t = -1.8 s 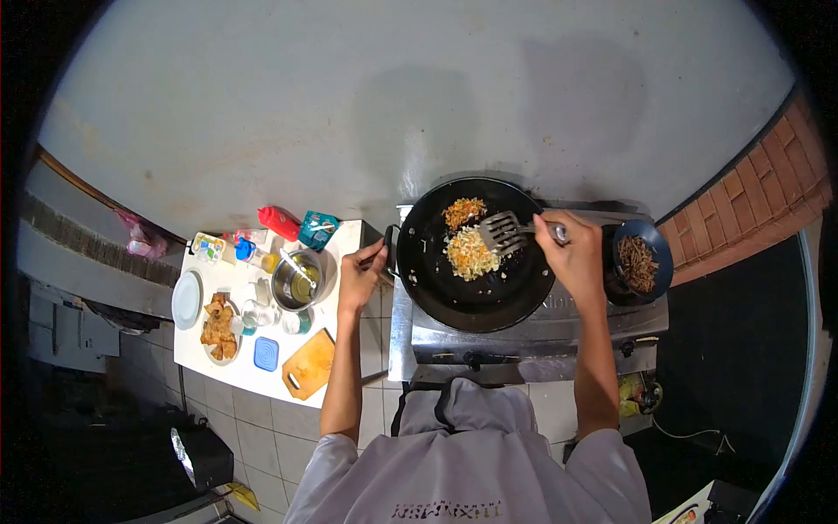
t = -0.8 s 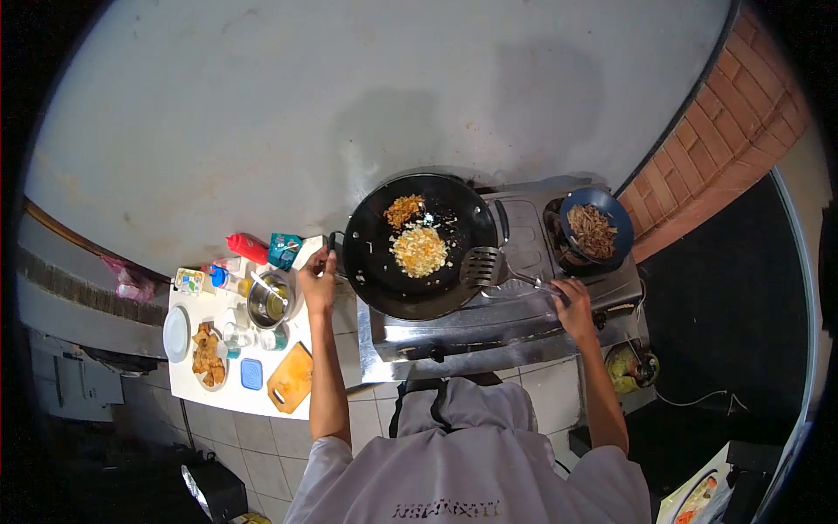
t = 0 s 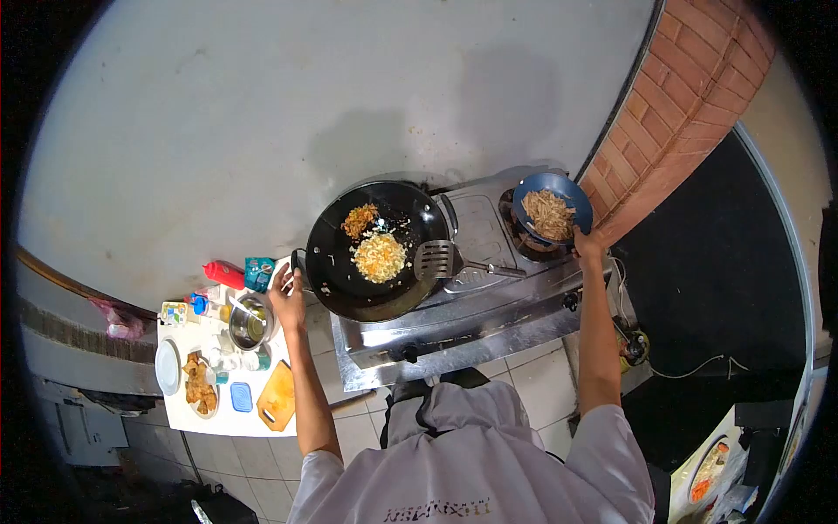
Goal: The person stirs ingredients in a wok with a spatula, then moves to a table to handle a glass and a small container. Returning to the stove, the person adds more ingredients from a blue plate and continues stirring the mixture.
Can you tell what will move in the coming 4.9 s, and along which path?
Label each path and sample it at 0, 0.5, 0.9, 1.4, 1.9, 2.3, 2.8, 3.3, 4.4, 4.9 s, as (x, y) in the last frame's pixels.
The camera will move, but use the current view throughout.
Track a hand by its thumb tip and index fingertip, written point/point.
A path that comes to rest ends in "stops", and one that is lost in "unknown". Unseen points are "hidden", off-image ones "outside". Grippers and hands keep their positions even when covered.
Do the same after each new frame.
blue plate: (551, 208) (565, 212) (506, 177) (369, 225) (380, 219) (393, 203) stops
pile of shredded meat: (549, 214) (562, 217) (501, 181) (366, 222) (376, 226) (372, 226) (368, 236) (368, 256) (362, 271) (352, 268)
left hand: (298, 269)/(287, 259) (284, 273)/(277, 264) (288, 268)/(272, 260) (398, 241)/(356, 192) (388, 242)/(373, 217) (370, 239)/(365, 221) (379, 229)/(367, 206) (387, 242)/(384, 223) (371, 261)/(375, 243) (386, 254)/(389, 236)
right hand: (577, 222)/(580, 228) (593, 220)/(605, 215) (550, 176)/(550, 165) (408, 207)/(401, 197) (417, 201)/(411, 194) (429, 188)/(424, 183) (431, 189)/(429, 183) stops

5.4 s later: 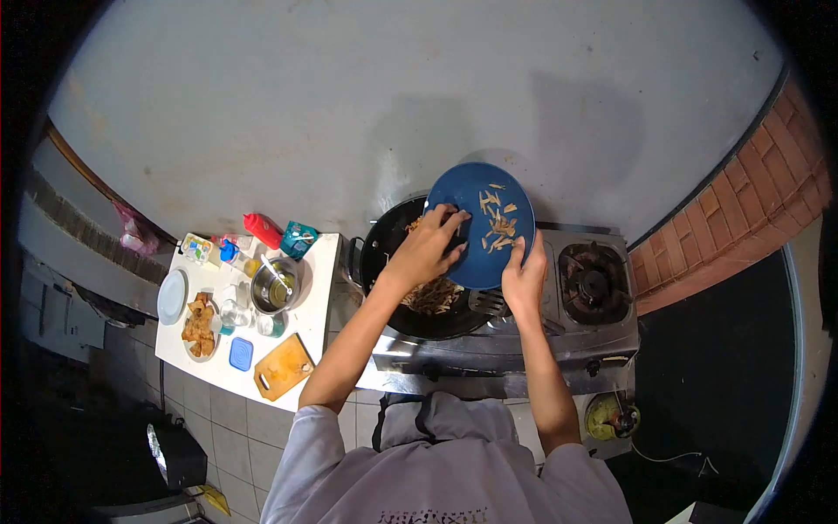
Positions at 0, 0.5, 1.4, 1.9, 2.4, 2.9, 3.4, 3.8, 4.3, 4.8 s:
left hand: (459, 241)/(469, 210) (493, 238)/(488, 195) (459, 235)/(467, 210) (437, 270)/(447, 251) (485, 261)/(492, 243) (460, 232)/(469, 205) (444, 276)/(446, 260) (445, 288)/(454, 278) (440, 290)/(447, 283) (496, 239)/(501, 218)

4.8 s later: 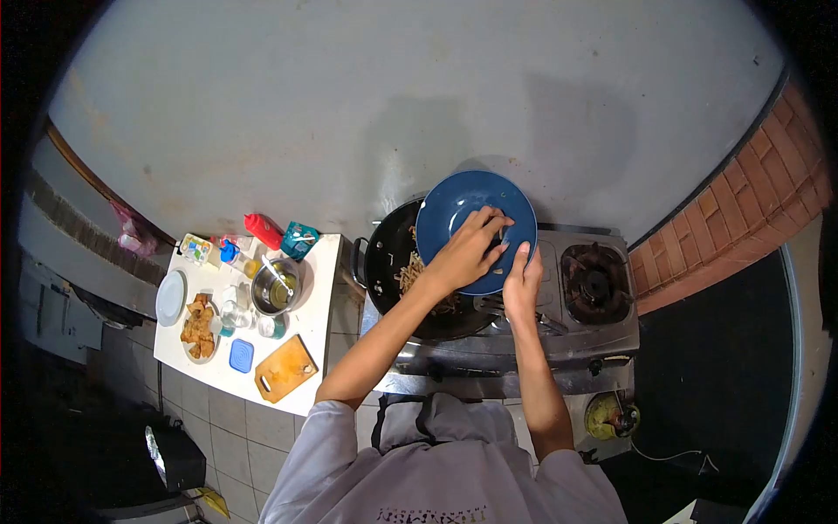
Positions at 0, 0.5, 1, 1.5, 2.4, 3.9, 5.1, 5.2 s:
slotted metal spatula: (505, 312) (505, 312) (505, 312) (505, 312) (505, 312) (471, 285) (484, 225) (482, 222)
blue plate: (477, 232) (480, 234) (552, 243) (613, 281) (606, 276) (590, 267) stops
pile of shredded meat: (419, 283) (419, 283) (419, 283) (419, 283) (419, 283) (420, 265) stops
left hand: (506, 240)/(511, 219) (487, 285)/(489, 275) (418, 284)/(425, 274) (414, 249)/(408, 248) (392, 257)/(388, 261) (357, 244)/(356, 236) (358, 250)/(357, 242) (359, 251)/(357, 244)
right hand: (527, 238)/(517, 231) (532, 238)/(523, 232) (597, 258)/(592, 253) (640, 300)/(637, 301) (627, 288)/(624, 298) (478, 308)/(484, 310) (489, 198)/(504, 197) (483, 196)/(494, 195)

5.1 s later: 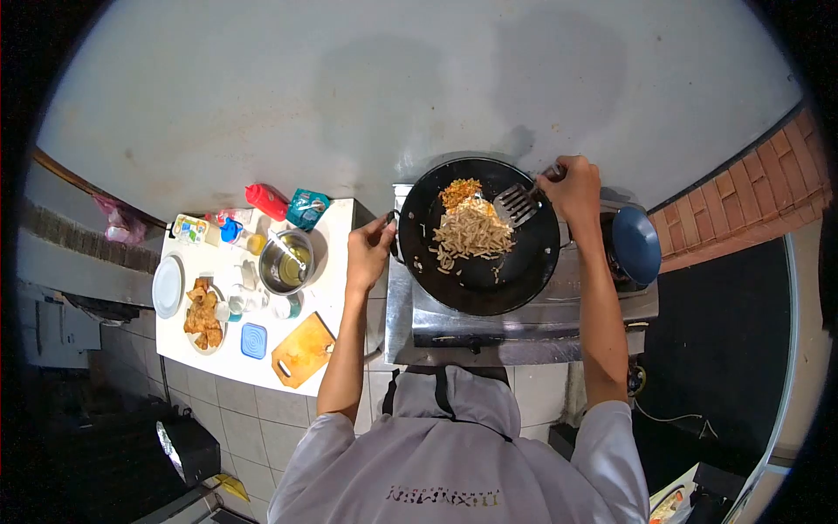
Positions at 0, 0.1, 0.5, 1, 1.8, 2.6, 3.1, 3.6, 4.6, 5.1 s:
slotted metal spatula: (532, 194) (528, 190) (507, 206) (493, 238) (502, 211) (497, 214) (478, 234) (486, 253) (496, 210) (487, 234)
right hand: (544, 167)/(559, 167) (535, 165)/(546, 164) (525, 181)/(533, 193) (496, 242)/(502, 233) (518, 192)/(523, 204) (505, 213)/(509, 206) (487, 220)/(492, 219) (488, 250)/(495, 244) (513, 194)/(520, 207) (497, 220)/(501, 220)

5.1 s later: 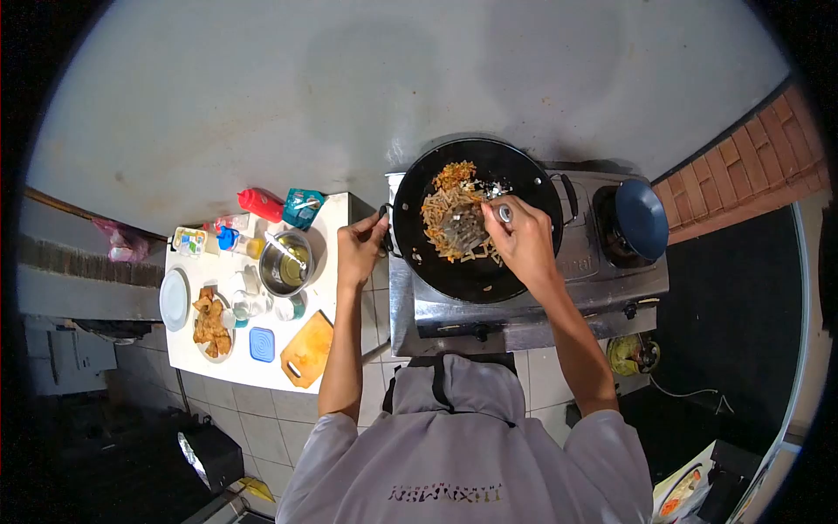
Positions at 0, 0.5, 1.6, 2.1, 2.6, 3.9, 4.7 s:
slotted metal spatula: (481, 220) (503, 192) (543, 220) (518, 247) (500, 216) (516, 198) (544, 185)
pile of shredded meat: (454, 223) (457, 220) (463, 213) (464, 214) (465, 209) (473, 225) (476, 218)
right hand: (490, 205)/(494, 204) (513, 169)/(519, 186) (557, 193)/(567, 197) (526, 248)/(532, 235) (500, 211)/(506, 204) (523, 205)/(526, 191) (554, 170)/(562, 172)

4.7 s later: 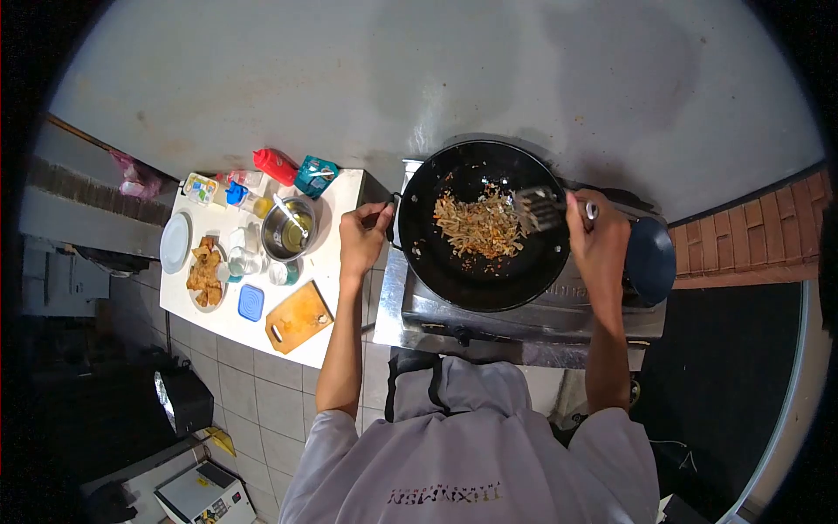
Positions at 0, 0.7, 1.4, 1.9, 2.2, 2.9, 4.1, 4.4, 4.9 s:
slotted metal spatula: (557, 207) (516, 207) (508, 219) (518, 184) (500, 205) (511, 215) (486, 233) (510, 162) (559, 205)
pile of shredded meat: (479, 225) (467, 231) (461, 223) (466, 224) (467, 236) (459, 231) (463, 221) (480, 223) (485, 240)
right hand: (570, 194)/(577, 198) (532, 192)/(538, 195) (531, 180)/(533, 197) (529, 191)/(534, 181) (518, 203)/(523, 197) (532, 186)/(536, 202) (492, 215)/(498, 212) (519, 153)/(524, 146) (568, 198)/(575, 195)

